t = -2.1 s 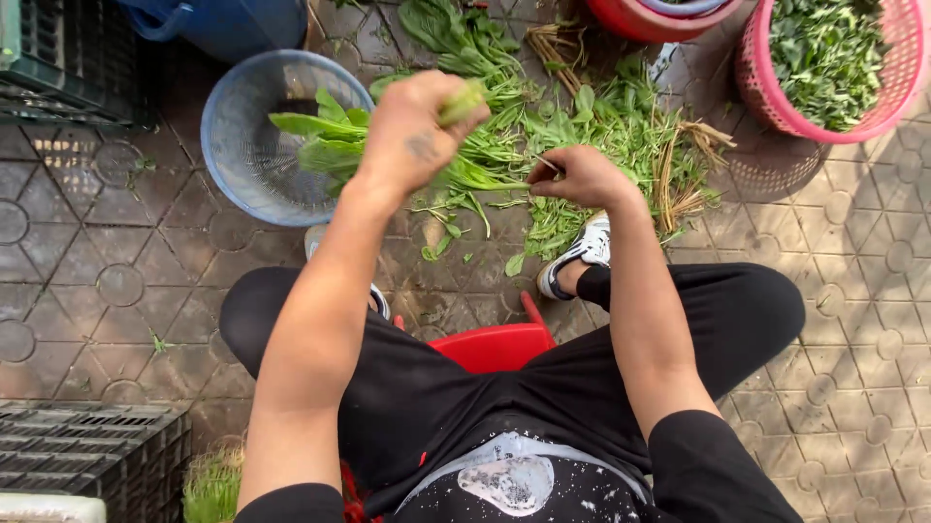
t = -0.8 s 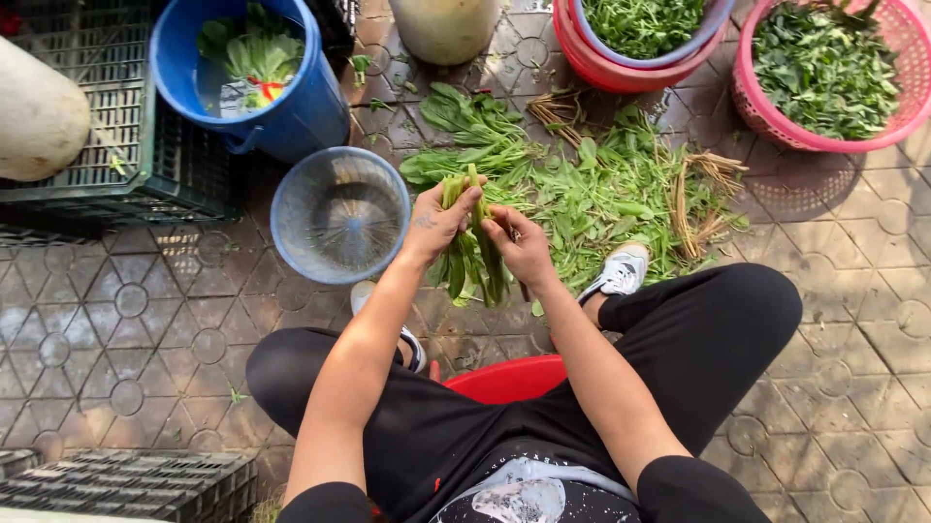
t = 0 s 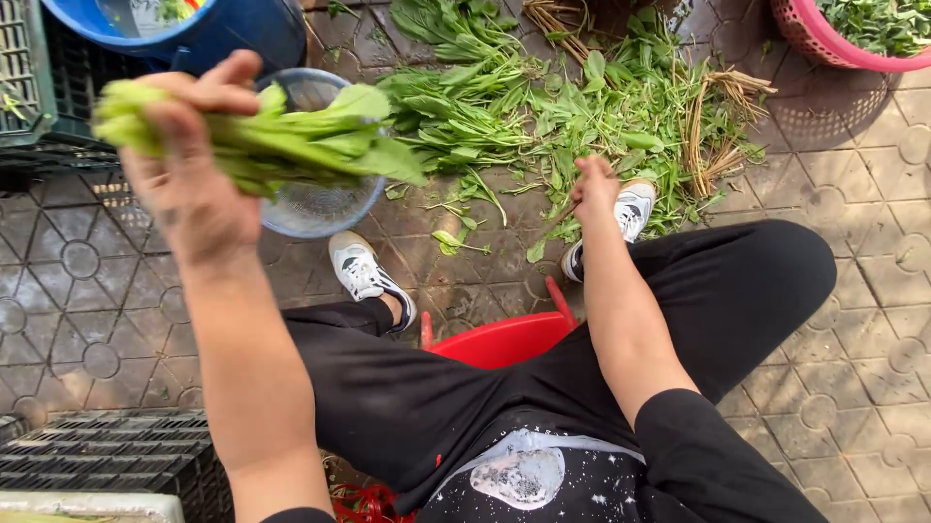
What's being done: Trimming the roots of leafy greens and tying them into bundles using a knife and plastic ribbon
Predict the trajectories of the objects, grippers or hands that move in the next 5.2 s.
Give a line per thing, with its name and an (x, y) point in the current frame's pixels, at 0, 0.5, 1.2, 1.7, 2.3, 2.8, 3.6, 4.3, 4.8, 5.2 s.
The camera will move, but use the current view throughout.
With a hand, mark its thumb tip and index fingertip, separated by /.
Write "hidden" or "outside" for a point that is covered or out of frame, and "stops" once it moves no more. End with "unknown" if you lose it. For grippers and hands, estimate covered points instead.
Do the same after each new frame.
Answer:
bunch of leafy greens: (262, 141) (237, 124) (401, 178) (434, 220) (435, 214) (394, 181) (266, 114) (432, 184) (427, 220) (450, 209)
dark-bladed knife: (561, 219) (516, 206) (547, 212) (515, 220) (511, 208) (537, 190) (515, 176) (549, 197) (532, 214) (513, 238)
left hand: (168, 105)/(206, 98) (220, 68)/(218, 62) (493, 158)/(483, 154) (485, 163)/(481, 163) (446, 161)/(439, 139) (369, 131)/(381, 143) (265, 80)/(256, 60) (483, 162)/(478, 151) (483, 193)/(479, 165) (464, 143)/(461, 136)
right hand: (586, 155)/(578, 156) (508, 212)/(515, 216) (570, 133)/(529, 133) (531, 140)/(527, 130) (468, 189)/(466, 173) (536, 125)/(541, 112) (519, 181)/(518, 176) (577, 108)/(544, 119) (564, 128)/(546, 127) (470, 193)/(474, 176)

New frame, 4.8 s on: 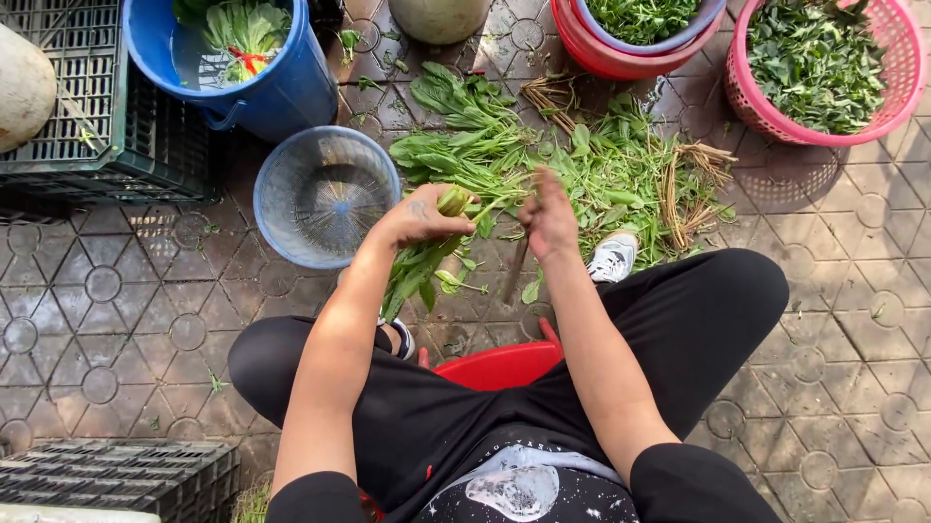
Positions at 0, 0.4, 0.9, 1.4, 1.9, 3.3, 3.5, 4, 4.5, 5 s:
bunch of leafy greens: (426, 250) (447, 241) (434, 237) (314, 165) (333, 171) (455, 240) (450, 245) (454, 250) (460, 254) (364, 150)
dark-bladed knife: (521, 250) (502, 269) (490, 256) (537, 206) (527, 179) hidden hidden (511, 255) (515, 259) (534, 280)
left hand: (476, 227)/(475, 205) (462, 184)/(460, 180) (425, 187)/(432, 194) (232, 157)/(251, 161) (361, 151)/(359, 142) (485, 196)/(484, 191) (497, 206)/(487, 198) (469, 189)/(468, 189) (463, 200)/(469, 203) (316, 119)/(335, 137)
right hand: (547, 176)/(533, 177) (465, 227)/(470, 213) (460, 229)/(454, 221) (534, 210)/(531, 201) (509, 184)/(510, 181) (485, 165)/(485, 163) (534, 176)/(535, 173) (470, 220)/(476, 209) (469, 223)/(471, 219) (536, 236)/(540, 241)

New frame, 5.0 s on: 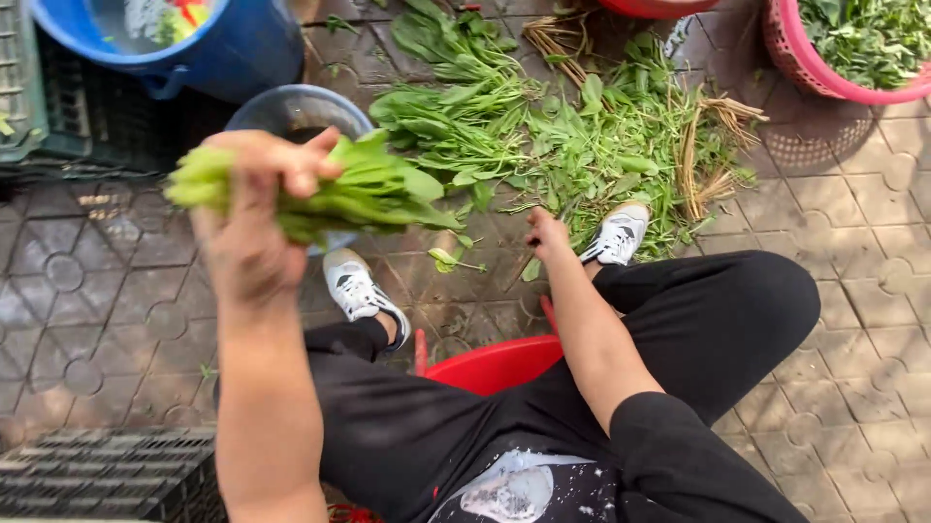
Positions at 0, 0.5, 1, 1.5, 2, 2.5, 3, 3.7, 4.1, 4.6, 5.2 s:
bunch of leafy greens: (320, 189) (240, 175) (367, 175) (430, 239) (460, 240) (450, 256) (253, 204) (281, 175) (327, 187) (375, 198) (426, 245)
dark-bladed knife: (529, 254) (522, 151) (560, 189) (525, 254) (520, 252) (506, 254) (517, 204) (528, 157) (555, 188) (549, 217) (509, 245)
left hand: (247, 159)/(279, 172) (206, 158)/(213, 145) (476, 175)/(474, 171) (481, 195)/(477, 194) (487, 179)/(478, 177) (448, 194)/(454, 188) (120, 252)/(136, 227) (324, 146)/(306, 130) (436, 189)/(445, 182) (454, 186)/(450, 183) (471, 206)/(466, 197)
right hand: (532, 206)/(537, 212) (521, 163)/(525, 163) (510, 174)/(512, 167) (516, 192)/(510, 162) (488, 209)/(497, 197) (463, 226)/(465, 212) (528, 193)/(525, 184) (516, 171)/(509, 175) (511, 173)/(512, 173) (506, 163)/(508, 172) (509, 163)/(498, 156)

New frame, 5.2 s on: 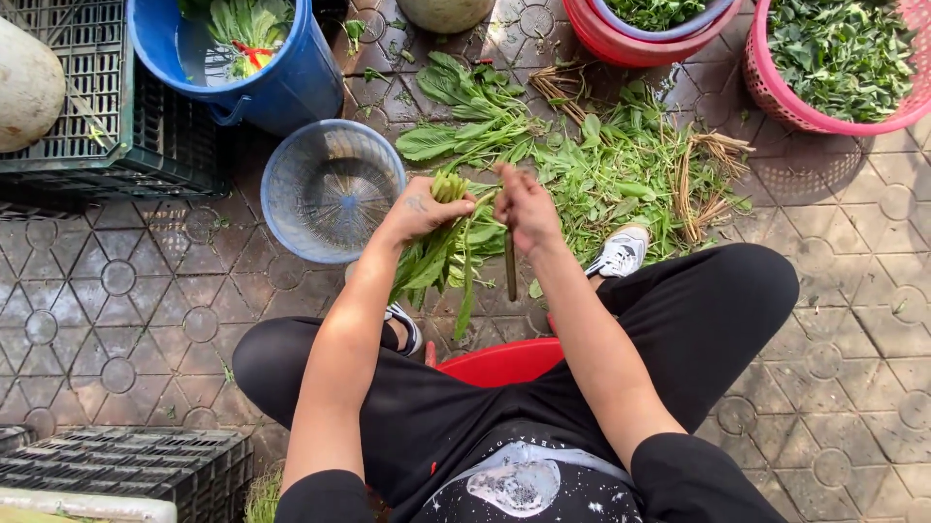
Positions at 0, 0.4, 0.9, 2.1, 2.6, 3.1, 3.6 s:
bunch of leafy greens: (436, 240) (459, 242) (447, 243) (339, 168) (451, 232) (417, 241) (442, 252)
dark-bladed knife: (511, 244) (512, 246) (485, 203) (533, 206) (541, 226) (538, 256) (535, 269)
left hand: (476, 206)/(472, 199) (479, 187)/(473, 183) (439, 188)/(439, 182) (374, 137)/(367, 130) (503, 199)/(499, 192) (475, 217)/(463, 212) (471, 215)/(468, 221)
right hand: (510, 169)/(501, 167) (478, 215)/(486, 202) (447, 208)/(444, 196) (503, 177)/(501, 167) (526, 171)/(522, 161) (510, 202)/(508, 183) (551, 189)/(557, 196)

